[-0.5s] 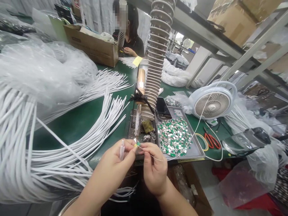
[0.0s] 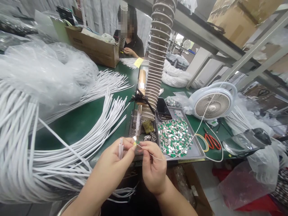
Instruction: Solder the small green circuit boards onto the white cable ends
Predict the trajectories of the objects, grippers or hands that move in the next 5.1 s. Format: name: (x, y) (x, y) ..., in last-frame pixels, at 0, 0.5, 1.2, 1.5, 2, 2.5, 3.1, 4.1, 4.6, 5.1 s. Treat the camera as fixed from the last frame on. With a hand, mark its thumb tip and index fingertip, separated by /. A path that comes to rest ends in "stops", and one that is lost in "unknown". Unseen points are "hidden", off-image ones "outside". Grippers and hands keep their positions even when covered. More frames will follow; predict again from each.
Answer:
bunch of white cables: (121, 149) (121, 150) (124, 156) (122, 158) (123, 152) (121, 149) (120, 150) (130, 174) (134, 167) (132, 163)
solder wire: (167, 160) (168, 159) (169, 162) (171, 165) (170, 162) (169, 159) (169, 160) (181, 178) (198, 152) (197, 132)
small green circuit board: (136, 142) (136, 141) (138, 146) (140, 150) (140, 146) (139, 144) (139, 144) (148, 170) hidden hidden
left hand: (136, 145)/(133, 153) (136, 145)/(133, 152) (137, 151)/(136, 156) (137, 152)/(137, 158) (136, 147)/(137, 153) (136, 145)/(137, 150) (135, 146)/(135, 151) (138, 170)/(144, 169) (142, 168)/(143, 169) (137, 161)/(134, 171)
right hand: (146, 152)/(139, 150) (146, 152)/(139, 150) (148, 156)/(140, 155) (149, 157)/(142, 155) (147, 155)/(140, 152) (146, 151)/(139, 149) (147, 152)/(139, 150) (161, 172)/(150, 166) (175, 141)/(168, 139) (170, 137)/(167, 139)

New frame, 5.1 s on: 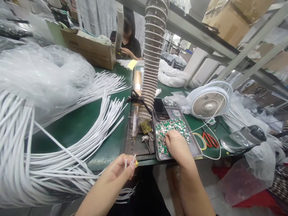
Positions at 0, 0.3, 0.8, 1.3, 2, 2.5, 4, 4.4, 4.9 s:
bunch of white cables: (130, 163) (131, 162) (130, 163) (129, 166) (129, 169) (125, 167) (120, 160) (119, 158) (119, 155)
solder wire: (194, 131) (193, 137) (188, 162) (170, 163) (170, 171) (171, 167) (168, 168) (168, 167) (166, 165)
small green circuit board: hidden hidden (160, 146) (140, 159) (140, 162) (141, 157) (137, 149) (137, 147) (136, 145)
left hand: (135, 162)/(132, 171) (138, 160)/(137, 164) (140, 157)/(137, 165) (139, 160)/(139, 167) (139, 161)/(139, 167) (139, 157)/(137, 167) (137, 151)/(128, 161) (136, 147)/(127, 159) (135, 145)/(127, 155)
right hand: (167, 136)/(165, 139) (168, 136)/(165, 139) (162, 146)/(159, 148) (143, 157)/(140, 160) (144, 159)/(141, 166) (147, 156)/(141, 157) (146, 162)/(138, 156) (144, 160)/(136, 154) (144, 157)/(136, 152)

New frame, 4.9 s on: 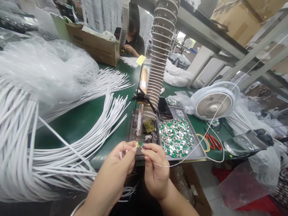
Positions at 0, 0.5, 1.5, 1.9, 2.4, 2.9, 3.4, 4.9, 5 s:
bunch of white cables: (123, 154) (122, 154) (123, 153) (123, 155) (127, 162) (126, 167) (123, 163) (121, 151) (121, 151)
solder wire: (172, 166) (172, 165) (171, 165) (171, 166) (175, 168) (174, 176) (173, 167) (170, 157) (170, 157)
small green circuit board: (140, 145) (140, 144) (140, 144) (140, 145) (143, 154) (142, 158) (141, 152) (138, 141) (138, 141)
left hand: (139, 144)/(131, 154) (139, 144)/(132, 149) (139, 144)/(132, 151) (139, 145)/(132, 153) (142, 155)/(137, 162) (142, 161)/(142, 168) (140, 156)/(138, 164) (137, 144)/(134, 151) (137, 144)/(134, 151)
right hand: (149, 157)/(141, 152) (149, 157)/(140, 151) (147, 157)/(140, 151) (148, 157)/(140, 152) (151, 157)/(143, 153) (149, 162)/(141, 158) (153, 160)/(145, 159) (148, 151)/(140, 148) (148, 151)/(141, 148)

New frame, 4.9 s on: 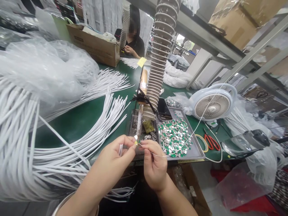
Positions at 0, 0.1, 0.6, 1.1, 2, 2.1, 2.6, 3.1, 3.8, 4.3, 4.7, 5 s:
bunch of white cables: (121, 150) (121, 150) (120, 150) (122, 158) (131, 167) (132, 166) (132, 163) (131, 161) (129, 163) (131, 166) (132, 169) (132, 169)
solder wire: (169, 156) (169, 156) (169, 156) (170, 161) (199, 140) (196, 136) (196, 137) (184, 158) (171, 167) (171, 169) (170, 166) (173, 170)
small green circuit board: (137, 140) (137, 140) (137, 141) (139, 148) hidden hidden hidden hidden hidden hidden hidden hidden
small green circuit board: hidden hidden hidden hidden hidden hidden hidden (152, 153) (141, 163) (140, 170) (141, 172) (142, 168)
left hand: (137, 144)/(133, 151) (137, 143)/(133, 151) (136, 144)/(133, 151) (137, 151)/(135, 160) (140, 163)/(139, 172) (140, 162)/(140, 170) (139, 160)/(139, 167) (137, 158)/(139, 162) (136, 159)/(138, 165) (139, 162)/(139, 170) (141, 164)/(140, 174) (141, 163)/(141, 171)
right hand: (147, 150)/(140, 148) (147, 150)/(140, 147) (146, 151)/(139, 148) (148, 158)/(140, 155) (172, 140)/(168, 138) (171, 139)/(166, 138) (170, 138)/(165, 136) (157, 151)/(155, 152) (144, 162)/(140, 166) (143, 163)/(140, 169) (142, 161)/(142, 169) (145, 161)/(144, 169)

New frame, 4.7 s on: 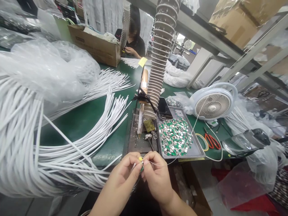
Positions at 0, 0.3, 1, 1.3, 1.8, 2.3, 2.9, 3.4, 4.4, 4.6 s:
bunch of white cables: (134, 166) (133, 166) (128, 166) (128, 166) (126, 160) (126, 157) (126, 154) (126, 150) hidden hidden
solder wire: (171, 163) (173, 168) (174, 167) (174, 168) (176, 177) (172, 165) (171, 161) (170, 157) stops
small green circuit board: (142, 169) (143, 166) (142, 157) (142, 157) (140, 152) (141, 149) (141, 146) stops
left hand: (142, 162)/(141, 171) (142, 160)/(142, 168) (141, 159)/(137, 168) (139, 158)/(135, 169) (140, 152)/(133, 162) (141, 149)/(133, 158) (140, 146)/(132, 156) (139, 144)/(130, 155) unknown
right hand: (143, 159)/(143, 166) (146, 159)/(145, 167) (146, 157)/(143, 160) (146, 158)/(143, 161) (152, 163)/(148, 153) (150, 159)/(142, 156) (148, 155)/(141, 151) stops

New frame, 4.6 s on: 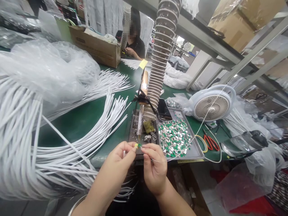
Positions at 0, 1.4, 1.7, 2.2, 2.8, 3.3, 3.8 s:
bunch of white cables: hidden (129, 157) (128, 154) (126, 150) (125, 149) (125, 149) (126, 161)
solder wire: (170, 160) (172, 159) (170, 156) (169, 154) (168, 154) (168, 154) (170, 160)
small green circuit board: (140, 145) (141, 147) (140, 145) (138, 141) (137, 140) (137, 140) (140, 150)
right hand: (147, 155)/(141, 150) (152, 156)/(146, 155) (150, 154)/(144, 153) (148, 152)/(141, 149) (148, 151)/(141, 148) (147, 151)/(141, 149) (150, 159)/(143, 157)

